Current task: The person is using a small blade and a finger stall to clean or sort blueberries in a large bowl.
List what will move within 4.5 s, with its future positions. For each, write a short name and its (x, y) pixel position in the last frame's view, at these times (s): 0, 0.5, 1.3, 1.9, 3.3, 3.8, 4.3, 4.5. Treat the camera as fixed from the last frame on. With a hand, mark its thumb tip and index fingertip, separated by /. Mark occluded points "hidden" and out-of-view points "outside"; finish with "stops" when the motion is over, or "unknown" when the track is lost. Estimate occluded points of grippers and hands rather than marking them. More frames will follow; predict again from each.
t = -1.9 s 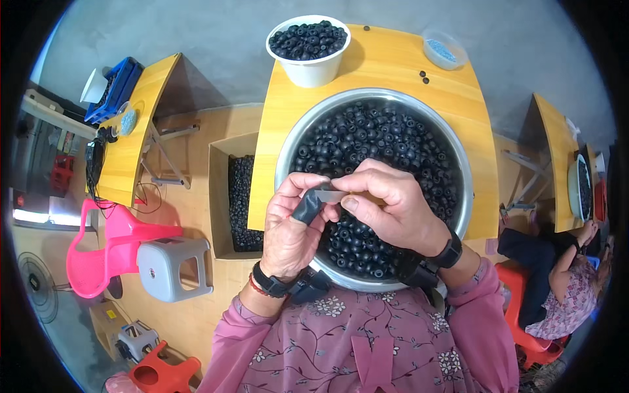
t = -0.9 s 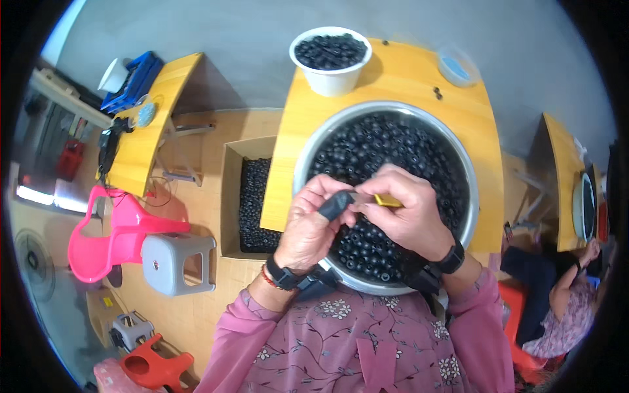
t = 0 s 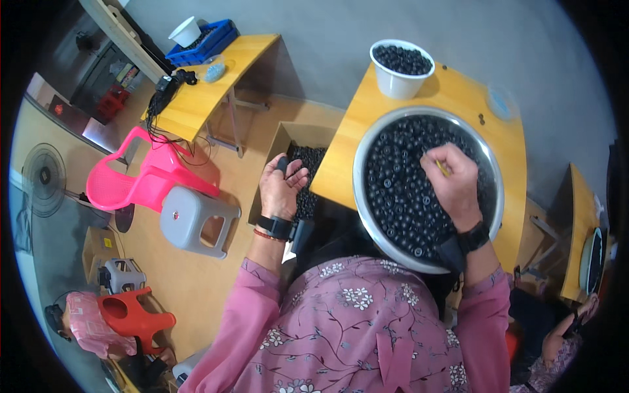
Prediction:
small yellow-handled blade: (440, 167) (447, 158) (446, 153) (440, 148) (442, 146) (461, 125) (477, 138) (500, 153)
left hand: (277, 161)/(283, 156) (320, 193)/(329, 194) (309, 186)/(317, 185) (315, 186)/(325, 188) stops
right hand: (428, 161)/(433, 161) (433, 152)/(436, 151) (433, 149)/(436, 147) (432, 150)/(434, 149) (432, 146)/(433, 145) (451, 126)/(444, 134) (463, 137)/(460, 132) (485, 154)/(486, 143)

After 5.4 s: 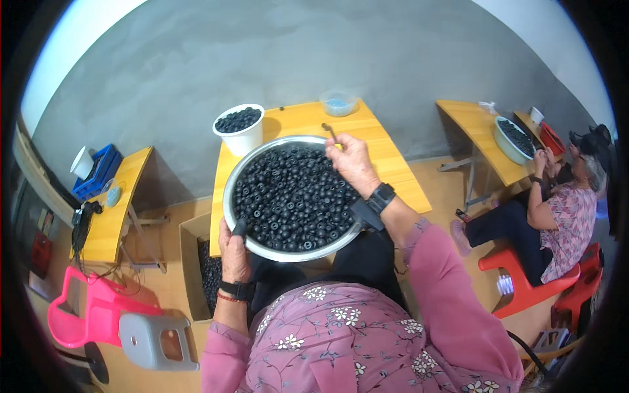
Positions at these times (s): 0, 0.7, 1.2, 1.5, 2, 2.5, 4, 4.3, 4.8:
large steel bowl of dark berries: (298, 198) (294, 197) (294, 198) (297, 197) (296, 201) (293, 178) (299, 196) stops
small yellow-handled blade: (336, 142) (329, 145) (327, 146) (335, 147) (333, 153) (332, 151) (333, 151) (328, 153) (334, 153)
left hand: (242, 224)/(239, 209) (236, 226)/(239, 211) (194, 230)/(189, 214) (173, 351)/(195, 245) (57, 321)/(135, 312) (59, 307)/(97, 206) outside/(141, 303) outside outside

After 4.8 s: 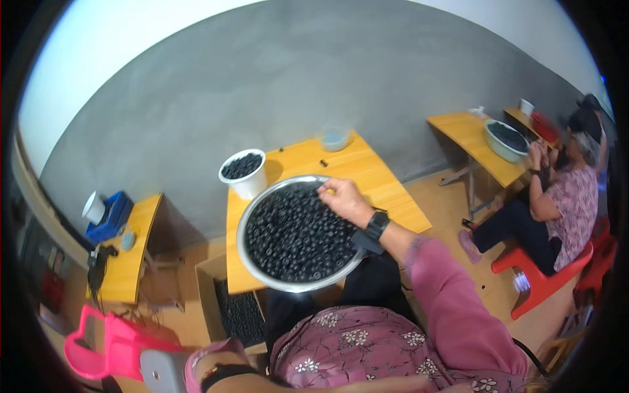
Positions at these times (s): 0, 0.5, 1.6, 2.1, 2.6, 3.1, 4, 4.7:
small yellow-handled blade: (328, 189) (322, 191) (328, 185) (332, 174) (360, 167) (360, 182) (369, 203) (320, 205)
right hand: (320, 193)/(320, 191) (317, 194)/(317, 192) (321, 192)/(320, 192) (326, 184)/(323, 181) (353, 171)/(354, 167) (353, 189)/(353, 188) (360, 210)/(354, 207) (318, 210)/(315, 201)

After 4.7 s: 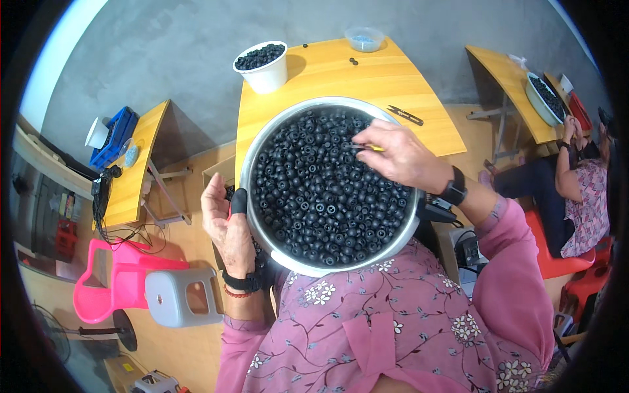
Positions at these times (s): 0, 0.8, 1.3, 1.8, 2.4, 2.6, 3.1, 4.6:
small yellow-handled blade: (370, 147) (355, 167) (351, 181) (343, 199) (342, 192) (343, 191) (344, 193) (324, 208)
small dark berry: hidden (329, 180) (318, 194) (316, 194) (314, 197) (316, 199) (319, 205) (310, 204)
left hand: (241, 195)/(222, 176) (314, 197)/(320, 178) (310, 203)/(309, 192) (306, 206)/(309, 193) (305, 208)/(305, 194) (305, 209)/(304, 193) (303, 211)/(306, 198) (296, 212)/(296, 202)
right hand: (366, 153)/(363, 140) (335, 183)/(333, 177) (330, 197)/(327, 188) (335, 203)/(326, 193) (329, 205)/(327, 191) (327, 206)/(325, 192) (331, 207)/(323, 193) (334, 213)/(317, 198)

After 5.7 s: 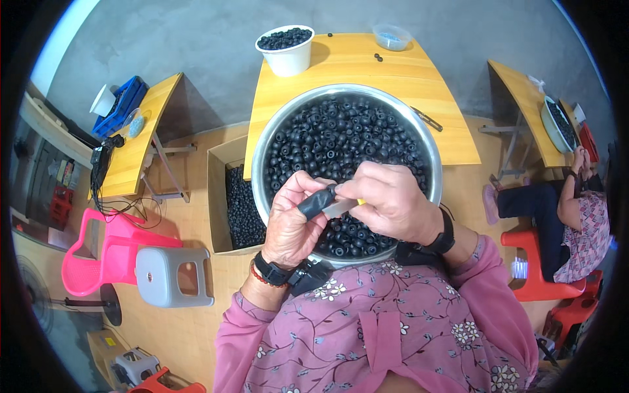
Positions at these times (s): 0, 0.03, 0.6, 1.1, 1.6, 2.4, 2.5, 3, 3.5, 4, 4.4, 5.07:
small yellow-handled blade: (352, 203) (352, 204) (355, 189) (343, 195) (343, 196) (342, 198) (347, 184) (363, 198) (363, 204) (338, 198) (338, 198) (367, 180)
left hand: (319, 197)/(318, 189) (317, 197)/(317, 187) (312, 196)/(317, 183) (312, 194)/(318, 184) (312, 195)/(319, 184) (312, 194)/(316, 187) (314, 197)/(318, 191) (314, 197)/(320, 188) (316, 198)/(321, 187) (315, 200)/(316, 186) (315, 200)/(315, 187) (206, 179)/(212, 171)
right hand: (351, 203)/(344, 192) (352, 203)/(344, 194) (355, 197)/(349, 177) (354, 200)/(343, 186) (356, 202)/(346, 187) (354, 203)/(346, 188) (355, 193)/(348, 180) (348, 207)/(343, 187) (355, 208)/(350, 194) (350, 201)/(339, 188) (350, 203)/(339, 187) (363, 185)/(362, 176)

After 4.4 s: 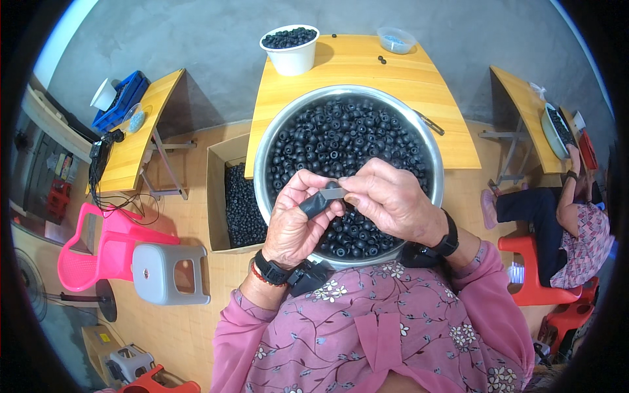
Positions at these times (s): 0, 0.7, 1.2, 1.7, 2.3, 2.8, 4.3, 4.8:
small yellow-handled blade: (342, 194) (371, 177) (349, 206) (361, 193) (352, 203) (357, 202) (353, 202) (341, 202)
left hand: (319, 195)/(319, 182) (209, 173)/(214, 165) (224, 173)/(223, 160) (306, 185)/(308, 177) (298, 183)/(303, 175) (331, 203)/(328, 194) (313, 201)/(321, 190) (313, 205)/(321, 192)
right hand: (354, 198)/(344, 183) (366, 181)/(366, 172) (356, 207)/(352, 200) (365, 197)/(363, 192) (354, 211)/(357, 202) (354, 210)/(346, 197) (353, 208)/(340, 191) (351, 207)/(338, 188)

